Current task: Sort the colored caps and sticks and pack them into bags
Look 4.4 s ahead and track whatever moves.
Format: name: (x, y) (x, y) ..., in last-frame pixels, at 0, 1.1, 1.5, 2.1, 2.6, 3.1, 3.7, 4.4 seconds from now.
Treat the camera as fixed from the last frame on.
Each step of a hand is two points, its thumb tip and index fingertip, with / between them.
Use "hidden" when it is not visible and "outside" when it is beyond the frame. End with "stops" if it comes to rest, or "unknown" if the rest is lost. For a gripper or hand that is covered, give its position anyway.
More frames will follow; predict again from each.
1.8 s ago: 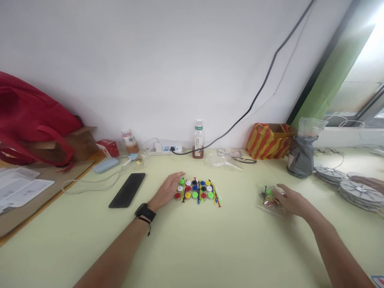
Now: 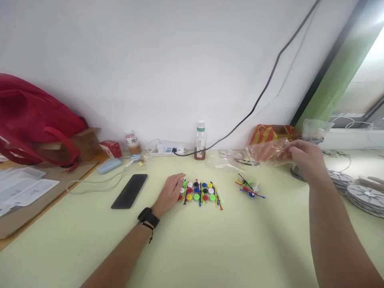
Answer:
yellow cap: hidden (245, 174) (236, 176) (226, 175) (229, 180) (227, 183) (224, 187) hidden
left hand: (183, 179)/(187, 176) (229, 178)/(230, 176) (239, 182)/(240, 173) (229, 180)/(223, 174) (231, 185)/(232, 181) (232, 192)/(229, 192) (228, 197)/(228, 183) (235, 185)/(236, 174)
right hand: (288, 151)/(283, 148) (246, 172)/(247, 176) (236, 176)/(236, 177) (243, 182)/(244, 184) (232, 183)/(230, 178) (233, 190)/(232, 188) (248, 185)/(246, 184) (238, 181)/(237, 180)

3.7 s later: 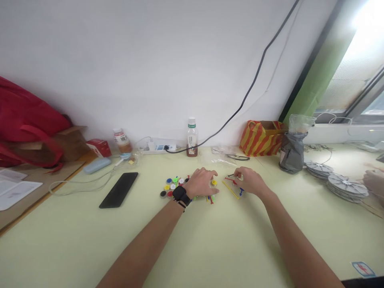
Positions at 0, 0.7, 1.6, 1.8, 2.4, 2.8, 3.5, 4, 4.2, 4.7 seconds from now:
black cap: hidden hidden (236, 175) (237, 173) (237, 168) (226, 167) (221, 191) (218, 190) (217, 189) (215, 187)
black stick: (232, 175) (232, 175) (232, 175) (234, 175) (233, 166) (227, 164) (226, 175) (225, 180) stops
yellow stick: (232, 190) (232, 190) (232, 190) (232, 190) (232, 190) (232, 190) (232, 190) (231, 189) (225, 184) (226, 185)
left hand: (218, 192)/(218, 178) (223, 179)/(225, 169) (223, 190)/(223, 191) (222, 188)/(224, 184) (222, 186)/(221, 183) (223, 179)/(224, 166) (222, 197)/(223, 194) (219, 193)/(219, 186) (219, 191)/(220, 184) (221, 180)/(223, 172)
right hand: (238, 180)/(236, 179) (227, 176)/(226, 175) (241, 174)/(236, 173) (240, 176)/(236, 174) (237, 168)/(236, 169) (227, 168)/(228, 169) (231, 183)/(231, 183) (227, 186)/(228, 187) (228, 178)/(227, 177) (244, 173)/(242, 173)

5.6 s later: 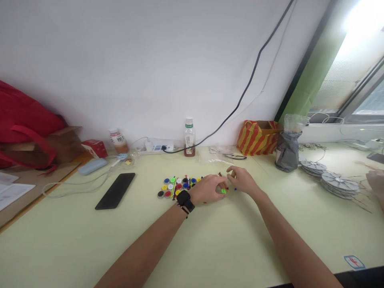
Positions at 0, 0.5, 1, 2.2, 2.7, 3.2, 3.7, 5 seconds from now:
blue stick: (237, 188) (237, 188) (237, 188) (237, 188) (237, 188) (237, 188) (240, 177) (234, 168)
white cap: hidden (239, 177) (240, 178) (219, 173) (219, 197) (214, 192) (213, 192) hidden
left hand: (225, 195)/(226, 192) (218, 192)/(221, 183) (221, 191)/(222, 185) (221, 179)/(223, 177) (218, 202)/(221, 201) (215, 196)/(220, 188) (215, 196)/(217, 187) (229, 193)/(227, 190)
right hand: (230, 176)/(227, 174) (239, 178)/(241, 177) (246, 179)/(245, 179) (223, 177)/(222, 175) (223, 179)/(226, 181) (225, 184)/(226, 186) (246, 179)/(240, 177) (233, 173)/(230, 171)

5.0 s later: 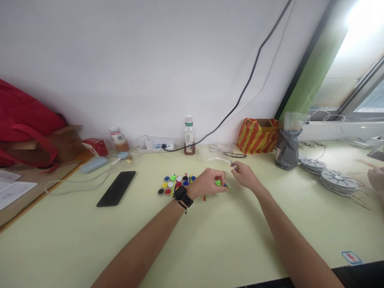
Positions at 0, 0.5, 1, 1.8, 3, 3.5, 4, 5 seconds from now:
blue stick: (233, 166) (226, 181) (221, 183) hidden (220, 184) stops
left hand: (228, 191)/(226, 188) (222, 194)/(223, 192) (217, 181)/(218, 174) (159, 177)/(160, 170) (153, 172)/(156, 179) unknown
right hand: (233, 171)/(229, 169) (225, 178)/(224, 178) (220, 180)/(218, 180) (218, 176)/(220, 169) (227, 178)/(226, 178) (238, 165)/(247, 177) (236, 165)/(245, 181) (227, 180)/(225, 179)

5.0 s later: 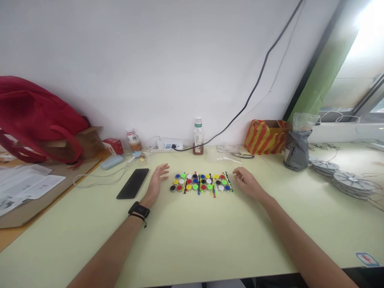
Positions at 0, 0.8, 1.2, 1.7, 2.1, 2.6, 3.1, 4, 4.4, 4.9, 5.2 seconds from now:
blue cap: (227, 188) (227, 188) (227, 188) (229, 186) (212, 196) (205, 197) (203, 194) (197, 196) (198, 198) (203, 198) (202, 198)
blue stick: (229, 182) (233, 181) (233, 172) (234, 183) (221, 191) (213, 190) (210, 189) (201, 196) stops
left hand: (161, 166)/(167, 166) (165, 173)/(167, 185) (164, 171)/(169, 182) (167, 177)/(175, 170) (198, 190)/(202, 186) (205, 198)/(206, 193) (206, 201)/(207, 192) (207, 200)/(208, 196) stops
right hand: (236, 177)/(234, 176) (237, 183)/(236, 183) (237, 178)/(233, 175) (230, 187)/(232, 190) (214, 195)/(214, 198) (212, 192)/(206, 195) (214, 193)/(210, 199) (210, 199)/(206, 195) (209, 200)/(206, 197) (211, 200)/(208, 201) (211, 200)/(209, 201)

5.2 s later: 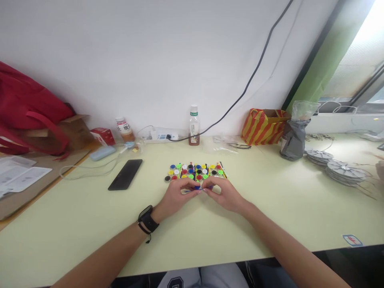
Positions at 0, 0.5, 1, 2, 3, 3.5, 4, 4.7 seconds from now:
blue cap: (197, 188) (198, 192) (199, 191) (199, 185) (200, 187) (203, 189) (263, 148) (251, 170)
blue stick: (196, 190) (201, 192) (204, 189) (202, 190) (201, 191) (204, 189) (263, 146) (250, 168)
left hand: (201, 192)/(201, 188) (202, 196)/(200, 193) (203, 196)/(202, 192) (201, 190)/(199, 184) (200, 192)/(199, 186) (203, 196)/(202, 182) (203, 196)/(204, 199) (204, 197)/(204, 200)
right hand: (205, 190)/(203, 191) (206, 191)/(207, 188) (206, 188)/(206, 187) (205, 186)/(212, 190) (203, 190)/(206, 190) (203, 189)/(205, 190) (262, 152)/(262, 151) (225, 175)/(231, 180)

